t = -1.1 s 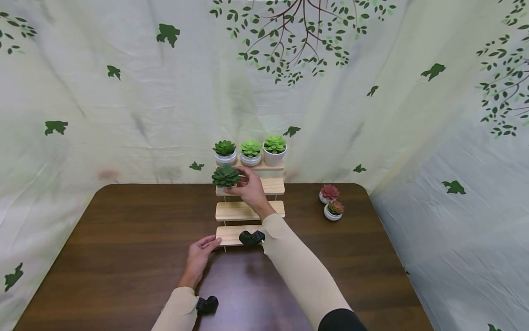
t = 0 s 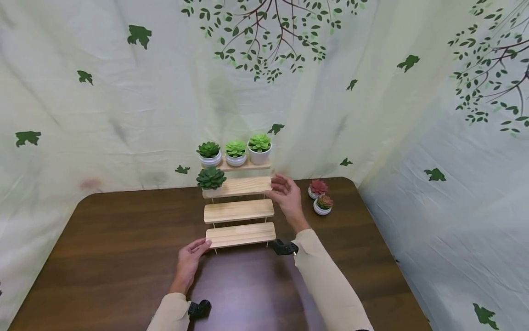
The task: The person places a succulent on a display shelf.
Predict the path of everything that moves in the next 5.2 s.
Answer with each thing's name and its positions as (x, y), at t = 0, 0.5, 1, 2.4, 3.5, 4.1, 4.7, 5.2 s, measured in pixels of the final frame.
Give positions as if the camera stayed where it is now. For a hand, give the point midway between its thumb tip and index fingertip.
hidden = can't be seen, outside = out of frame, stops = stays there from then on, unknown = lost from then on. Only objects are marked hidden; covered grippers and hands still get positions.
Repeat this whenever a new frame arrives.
orange-green succulent in white pot: (323, 205) (323, 205) (323, 205) (320, 207) (298, 194) (278, 182) (254, 178) (241, 181)
right hand: (263, 182) (299, 189) (317, 197) (313, 208) (292, 195) (271, 184) (247, 179) (234, 181)

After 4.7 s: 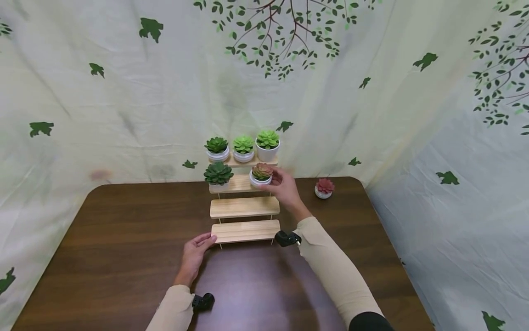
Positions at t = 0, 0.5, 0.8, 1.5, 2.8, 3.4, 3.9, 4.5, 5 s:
orange-green succulent in white pot: (261, 176) (248, 178) stops
red succulent in white pot: (324, 188) (324, 188) (324, 188) (324, 188) (324, 188) (324, 188) (323, 193) (317, 192) (307, 185)
right hand: (255, 176) (241, 178) (240, 178) (265, 180) (322, 188) (316, 189) (315, 194) (308, 191) (298, 183)

